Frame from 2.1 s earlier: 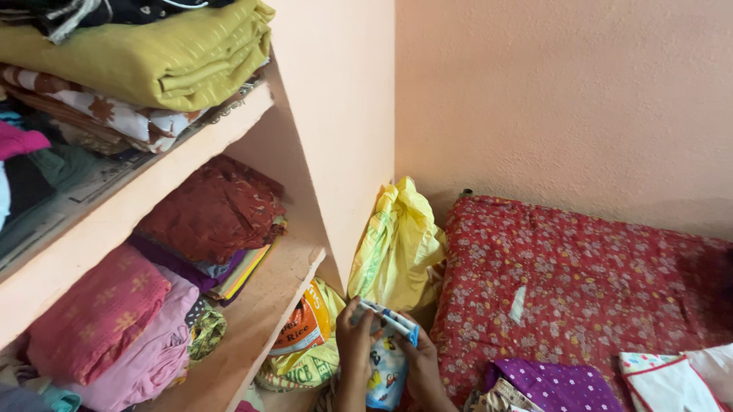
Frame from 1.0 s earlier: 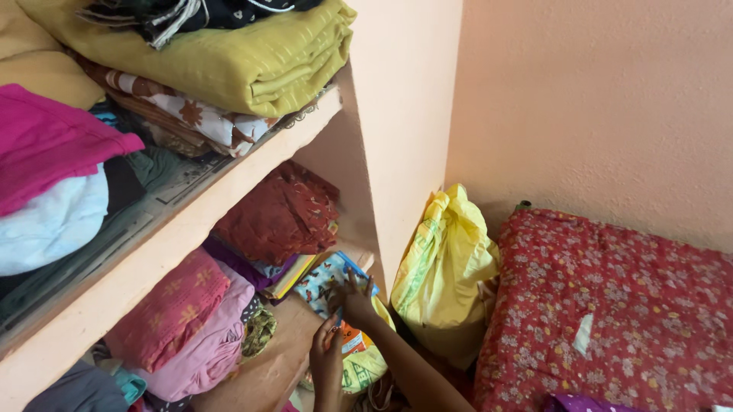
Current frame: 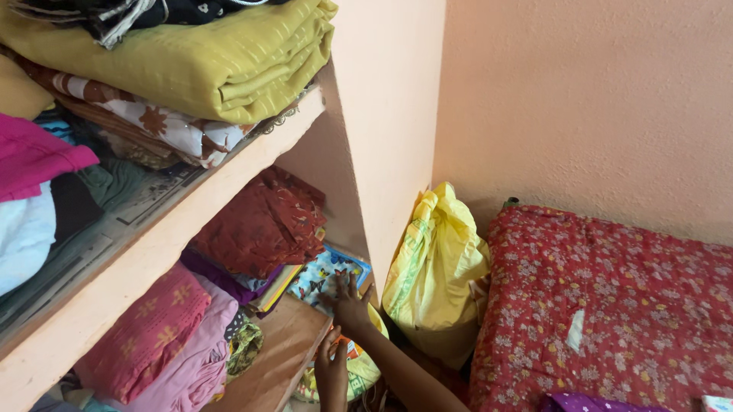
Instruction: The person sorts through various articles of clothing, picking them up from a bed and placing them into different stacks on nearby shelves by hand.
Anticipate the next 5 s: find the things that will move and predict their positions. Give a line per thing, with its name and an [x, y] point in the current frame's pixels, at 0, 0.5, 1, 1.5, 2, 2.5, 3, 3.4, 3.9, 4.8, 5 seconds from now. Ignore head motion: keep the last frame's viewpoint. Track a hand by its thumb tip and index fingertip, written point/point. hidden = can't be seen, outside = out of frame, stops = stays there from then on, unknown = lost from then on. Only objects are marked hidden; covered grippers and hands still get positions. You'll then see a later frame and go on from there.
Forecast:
white floral cloth with red trim: [719, 404] [719, 404] [719, 404] [719, 404] outside [679, 369] [507, 353] [502, 371] [481, 360] [454, 369] [459, 381]
light blue striped handkerchief bundle: hidden hidden hidden hidden hidden [651, 376] [500, 375] [485, 405] [515, 388] [502, 382] [502, 382]
left hand: [344, 341]/[338, 329] [365, 341]/[359, 329] [474, 376]/[466, 353] outside/[502, 389] outside/[502, 392] outside/[497, 395] outside/[478, 387] [476, 410]/[456, 386] [453, 380]/[460, 353] [418, 364]/[430, 348] [413, 365]/[435, 351]
right hand: [335, 311]/[320, 295] [388, 328]/[370, 298] [530, 345]/[520, 316] [652, 400]/[666, 375] outside/[725, 409] [662, 395]/[673, 366] [533, 391]/[520, 370] outside/[503, 388] [500, 410]/[492, 399] [508, 378]/[526, 355] [485, 372]/[513, 332]

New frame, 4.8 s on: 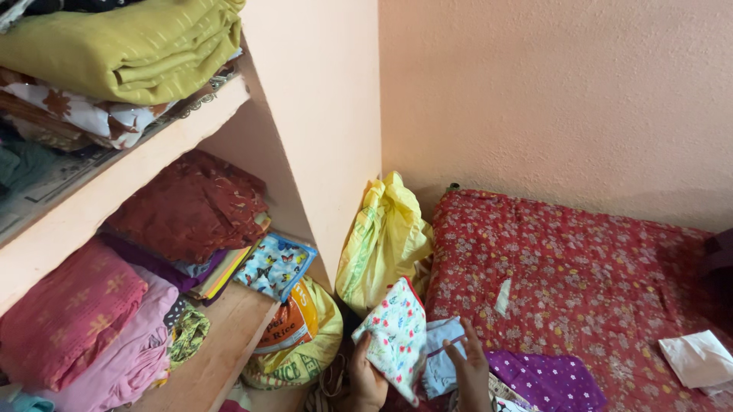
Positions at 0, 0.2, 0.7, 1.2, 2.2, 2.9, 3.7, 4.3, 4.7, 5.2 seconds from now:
white floral cloth with red trim: [395, 336] [397, 346] [346, 339] [271, 275] [273, 267] [273, 263] [270, 269] stops
light blue striped handkerchief bundle: [444, 356] [444, 356] [444, 356] [444, 356] [444, 356] [444, 356] [432, 353] [424, 351] [408, 359] [406, 364]
left hand: [364, 336]/[377, 321] [358, 336]/[379, 323] [298, 325]/[318, 312] [274, 352]/[251, 325] [279, 362]/[269, 343] [270, 356]/[267, 345] [318, 370]/[294, 337] [395, 346]/[375, 317] [413, 357]/[381, 330] [371, 343]/[369, 332]
right hand: [445, 341]/[463, 321] [421, 336]/[448, 300] [373, 334]/[360, 302] [293, 269]/[283, 248] [265, 277]/[261, 260] [258, 281]/[263, 257] [429, 351]/[437, 326] [435, 342]/[415, 340] [432, 334]/[402, 343] [438, 334]/[404, 333]

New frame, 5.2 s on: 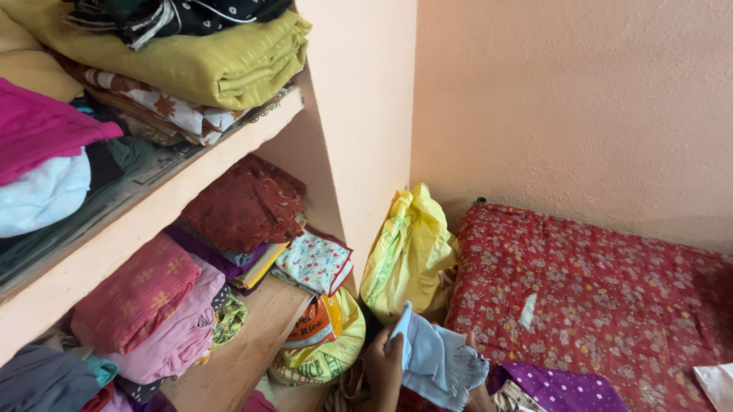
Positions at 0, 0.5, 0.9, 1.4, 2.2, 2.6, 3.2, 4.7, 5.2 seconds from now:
light blue striped handkerchief bundle: [435, 359] [428, 355] [430, 358] [424, 360] [374, 326] [348, 261] [318, 256] stops
left hand: [403, 336]/[401, 327] [447, 372]/[451, 348] [436, 352]/[432, 340] [410, 349]/[397, 340] [351, 320]/[364, 313] [308, 324]/[321, 316] [310, 328]/[328, 321] [433, 334]/[442, 332] [522, 398]/[520, 378]
right hand: [467, 335]/[433, 331] [460, 338]/[425, 332] [454, 335]/[419, 331] [460, 326]/[426, 329] [371, 351]/[370, 321] [350, 281]/[348, 263] [319, 263]/[299, 263] [517, 331]/[511, 293] [622, 394]/[672, 370]

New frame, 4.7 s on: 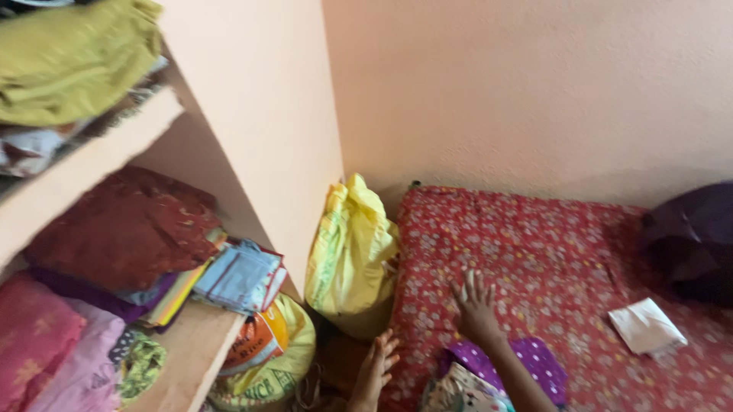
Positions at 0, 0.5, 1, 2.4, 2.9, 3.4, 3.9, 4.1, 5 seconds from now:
white folded handkerchief: [646, 327] [646, 327] [646, 327] [484, 291] [390, 300] [276, 256] [224, 278] stops
left hand: [376, 338]/[389, 331] [471, 384]/[469, 362] [505, 398]/[484, 374] [473, 370]/[468, 352] [366, 337]/[355, 320] [288, 355]/[278, 340] [265, 365]/[255, 350] [282, 358]/[277, 342] [413, 374]/[407, 363]
right hand: [462, 315]/[452, 278] [561, 356]/[601, 324] [602, 323]/[677, 317] [503, 291]/[495, 282] [396, 305]/[388, 297] [284, 272]/[280, 253] [245, 306]/[220, 272] [278, 311]/[268, 269] [455, 385]/[468, 357]

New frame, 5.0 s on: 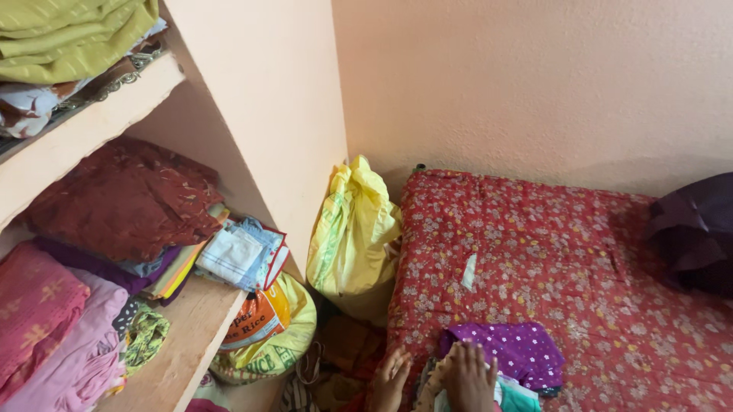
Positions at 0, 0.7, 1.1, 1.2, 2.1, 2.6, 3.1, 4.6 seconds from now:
purple flower-print folded cloth bundle: [510, 354] [510, 354] [509, 356] [504, 346] [343, 325] [340, 328] [323, 343] [309, 321]
left hand: [409, 352]/[404, 343] [397, 360]/[394, 349] [394, 358]/[389, 359] [396, 356]/[390, 357] [313, 337]/[328, 324] [314, 340]/[323, 326] [310, 340]/[315, 328] [274, 329]/[260, 319]
right hand: [449, 364]/[462, 337] [434, 339]/[471, 323] [451, 330]/[460, 327] [456, 318]/[467, 313] [374, 398]/[358, 373] [383, 335]/[383, 325] [342, 395]/[336, 392] [344, 289]/[344, 274]

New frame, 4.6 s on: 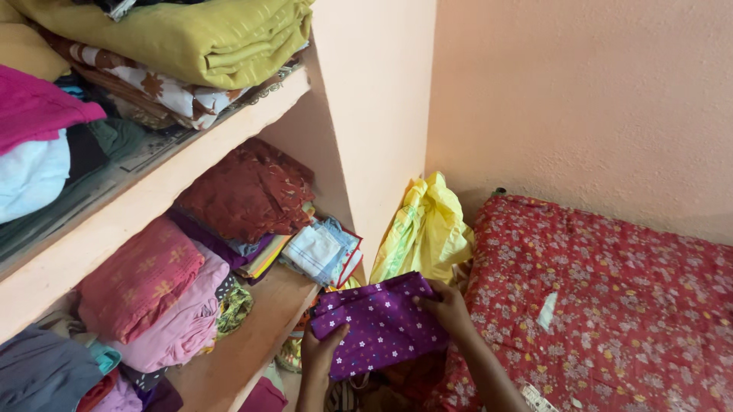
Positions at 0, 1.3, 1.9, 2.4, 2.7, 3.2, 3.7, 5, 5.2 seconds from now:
purple flower-print folded cloth bundle: [378, 325] [333, 322] [310, 343] [282, 326] [283, 329] [286, 325] [291, 315] stops
left hand: [347, 325]/[333, 313] [297, 332]/[286, 326] [272, 362]/[264, 360] [248, 352]/[240, 352] [251, 352]/[236, 358] [265, 344]/[233, 348] [297, 336]/[273, 317] [301, 353]/[263, 331] [302, 365]/[264, 333]
right hand: [417, 300]/[418, 286] [371, 296]/[371, 274] [339, 303]/[340, 283] [299, 282]/[296, 263] [296, 282]/[288, 267] [291, 280]/[285, 270] [279, 315]/[285, 286] [271, 309]/[292, 273] [272, 309]/[293, 273]

